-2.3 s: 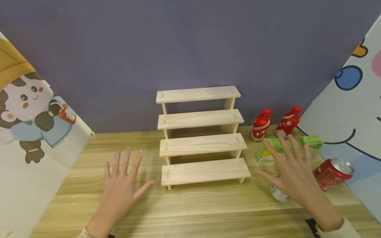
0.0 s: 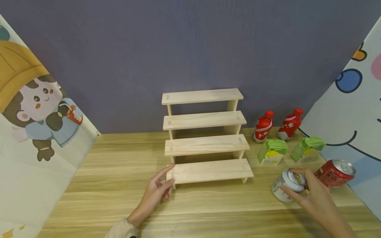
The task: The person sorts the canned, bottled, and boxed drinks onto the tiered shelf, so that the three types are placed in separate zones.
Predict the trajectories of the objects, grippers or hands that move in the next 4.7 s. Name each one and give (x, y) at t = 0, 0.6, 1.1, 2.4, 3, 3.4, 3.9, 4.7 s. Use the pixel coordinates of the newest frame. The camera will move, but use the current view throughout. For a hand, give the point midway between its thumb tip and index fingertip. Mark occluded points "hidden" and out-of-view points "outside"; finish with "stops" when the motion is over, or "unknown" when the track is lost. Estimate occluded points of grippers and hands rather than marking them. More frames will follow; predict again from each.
white soda can: (288, 186) (286, 185) (283, 183) (244, 138) (230, 121) (215, 107) (190, 91) (181, 82)
right hand: (289, 181) (290, 181) (285, 180) (246, 136) (231, 120) (215, 104) (187, 85) (176, 72)

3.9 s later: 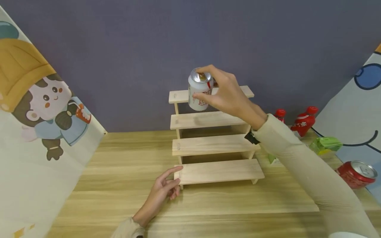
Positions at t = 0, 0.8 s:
white soda can: (200, 89) (190, 80)
right hand: (196, 83) (184, 69)

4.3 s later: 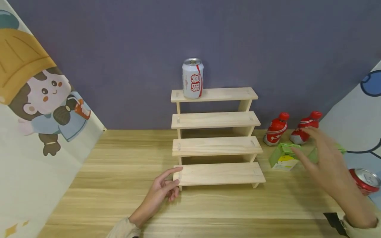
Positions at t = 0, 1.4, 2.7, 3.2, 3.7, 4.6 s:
red soda can: (364, 181) (345, 186) (353, 185) (351, 185) (355, 181) (341, 169)
right hand: (303, 138) (355, 170) (366, 176) (364, 176) (361, 171) (349, 164)

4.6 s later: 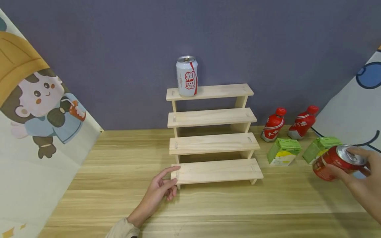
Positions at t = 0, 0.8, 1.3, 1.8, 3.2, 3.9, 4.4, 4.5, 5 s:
red soda can: (338, 163) (327, 147) (313, 130) (299, 114) (244, 71) (231, 74) stops
right hand: (346, 158) (334, 144) (318, 127) (305, 113) (244, 61) (229, 62) (234, 63) (235, 65) (241, 77)

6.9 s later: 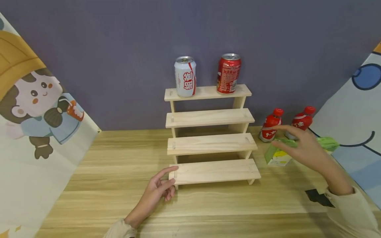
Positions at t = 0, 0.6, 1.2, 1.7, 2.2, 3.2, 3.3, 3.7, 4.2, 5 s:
green and yellow juice carton: (279, 154) (281, 153) (280, 152) (280, 152) (279, 153) (274, 152) (274, 151) (274, 144) (272, 134) (242, 120)
right hand: (276, 136) (284, 142) (284, 145) (284, 146) (284, 146) (279, 144) (280, 144) (281, 138) (276, 129) (244, 112)

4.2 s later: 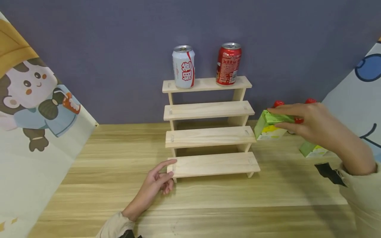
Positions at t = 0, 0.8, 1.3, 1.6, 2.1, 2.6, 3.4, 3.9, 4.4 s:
green and yellow juice carton: (273, 125) (241, 110) (223, 103) (213, 98) (198, 95) (193, 96) stops
right hand: (277, 121) (244, 104) (223, 93) (211, 89) (195, 85) (190, 86) (193, 85) (195, 86) (208, 89)

